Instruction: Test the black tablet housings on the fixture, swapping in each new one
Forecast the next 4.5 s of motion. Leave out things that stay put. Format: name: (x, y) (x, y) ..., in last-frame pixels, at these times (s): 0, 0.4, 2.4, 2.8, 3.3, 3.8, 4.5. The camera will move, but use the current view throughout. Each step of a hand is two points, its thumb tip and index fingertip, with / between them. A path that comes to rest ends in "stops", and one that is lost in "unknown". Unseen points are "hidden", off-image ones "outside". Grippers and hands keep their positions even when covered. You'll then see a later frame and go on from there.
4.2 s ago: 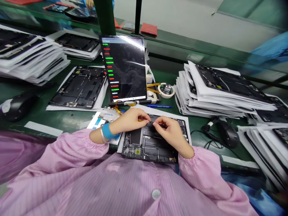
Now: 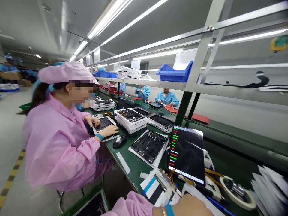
orange flex test cable: (173, 183) (173, 183) (194, 202) stops

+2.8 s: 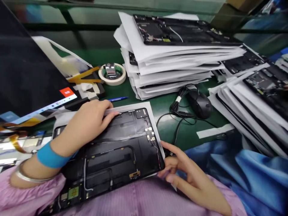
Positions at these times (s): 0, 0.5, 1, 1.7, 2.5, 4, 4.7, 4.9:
black USB cable plug: (167, 154) (172, 152) (166, 141) (162, 135) (161, 131) (156, 131) (159, 128) (160, 126)
left hand: (118, 111)/(110, 112) (121, 115)/(106, 122) (124, 119)/(109, 122) (127, 119)/(116, 117) (35, 70)/(40, 60) (19, 86)/(24, 75) outside outside
right hand: (169, 174)/(163, 144) (182, 156)/(172, 142) (172, 144)/(164, 140) (162, 137)/(158, 132) (161, 137)/(157, 130) (160, 136)/(153, 128) (162, 135)/(157, 125) (164, 132)/(159, 123)

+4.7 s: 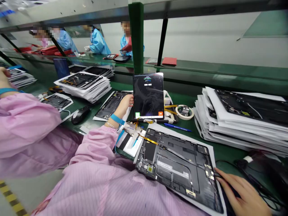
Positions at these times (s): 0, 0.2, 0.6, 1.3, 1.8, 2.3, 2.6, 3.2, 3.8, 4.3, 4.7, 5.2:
black USB cable plug: (218, 175) (218, 174) (217, 174) (218, 173) (230, 198) outside (219, 178) (214, 173) (218, 175) (218, 175) (258, 183) (218, 173)
black wired mouse: (275, 174) (275, 174) (275, 174) (275, 174) (275, 174) (275, 174) (275, 174) (275, 174) (281, 175) (287, 177) stops
left hand: (133, 96)/(135, 97) (136, 96)/(137, 98) (137, 96)/(136, 93) (194, 144)/(189, 142) (189, 141)/(186, 144) (189, 142)/(184, 144) (189, 142)/(184, 144) (190, 143)/(185, 145) (190, 142)/(187, 142) (190, 144)/(187, 143) (189, 145)/(185, 144) (189, 145)/(185, 144)
right hand: (220, 183)/(215, 171) (221, 183)/(215, 171) (220, 183)/(216, 171) (219, 180)/(213, 171) (228, 204)/(225, 199) (245, 211)/(236, 202) (217, 174)/(216, 177) (213, 177)/(210, 168) unknown

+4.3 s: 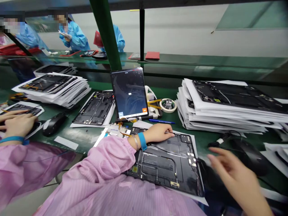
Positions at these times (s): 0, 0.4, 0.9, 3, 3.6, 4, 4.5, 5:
blue pen: (162, 122) (162, 122) (162, 122) (162, 122) (162, 122) (162, 122) (217, 156) (216, 159)
orange flex test cable: (124, 133) (124, 133) (124, 133) (124, 133) (124, 133) (124, 133) (124, 133) (138, 142)
black USB cable plug: (199, 160) (230, 162) (199, 158) (200, 163) (200, 163) hidden hidden hidden
black wired mouse: (252, 157) (252, 157) (252, 157) (235, 150) (239, 152) stops
left hand: (175, 135)/(172, 135) (173, 136)/(170, 136) (173, 136)/(170, 136) (175, 136)/(172, 134) (176, 133)/(175, 126) (113, 107)/(113, 103) (123, 115)/(119, 109) (144, 146)/(140, 143)

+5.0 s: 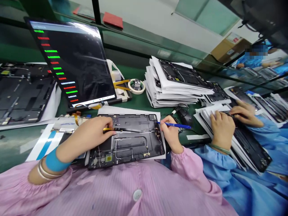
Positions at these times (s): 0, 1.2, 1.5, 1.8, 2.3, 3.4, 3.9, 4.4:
black tablet housing on white sheet: (128, 139) (128, 139) (128, 139) (128, 139) (124, 140) (128, 151) (87, 127) outside
blue pen: (176, 125) (130, 105) (132, 101) stops
orange flex test cable: (107, 129) (107, 126) (107, 124) (107, 123) (99, 107) (94, 103) (87, 110) (75, 123)
left hand: (116, 131)/(110, 129) (113, 128)/(115, 130) (114, 127)/(114, 130) (116, 128)/(111, 129) (104, 109)/(101, 113) (95, 100)/(96, 107) unknown
right hand: (162, 123)/(163, 124) (137, 106)/(137, 103) (127, 115)/(130, 111) (128, 115)/(129, 111) (128, 113)/(129, 114) (133, 121)/(135, 122) (145, 90)/(143, 90) (157, 127)/(150, 117)

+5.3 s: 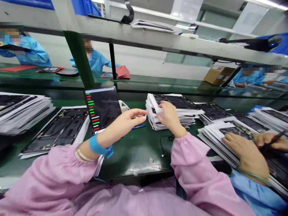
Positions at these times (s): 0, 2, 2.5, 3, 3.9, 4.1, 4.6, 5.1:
black tablet housing on white sheet: (175, 102) (190, 93) (167, 147) (156, 150) (135, 154) stops
orange flex test cable: hidden hidden (102, 141) (103, 127) (118, 141) stops
left hand: (147, 117)/(148, 114) (169, 98)/(171, 95) (107, 143)/(107, 135) (106, 130)/(107, 131) (124, 142)/(127, 144) stops
right hand: (160, 113)/(158, 109) (166, 107)/(165, 102) (181, 133)/(181, 128) unknown

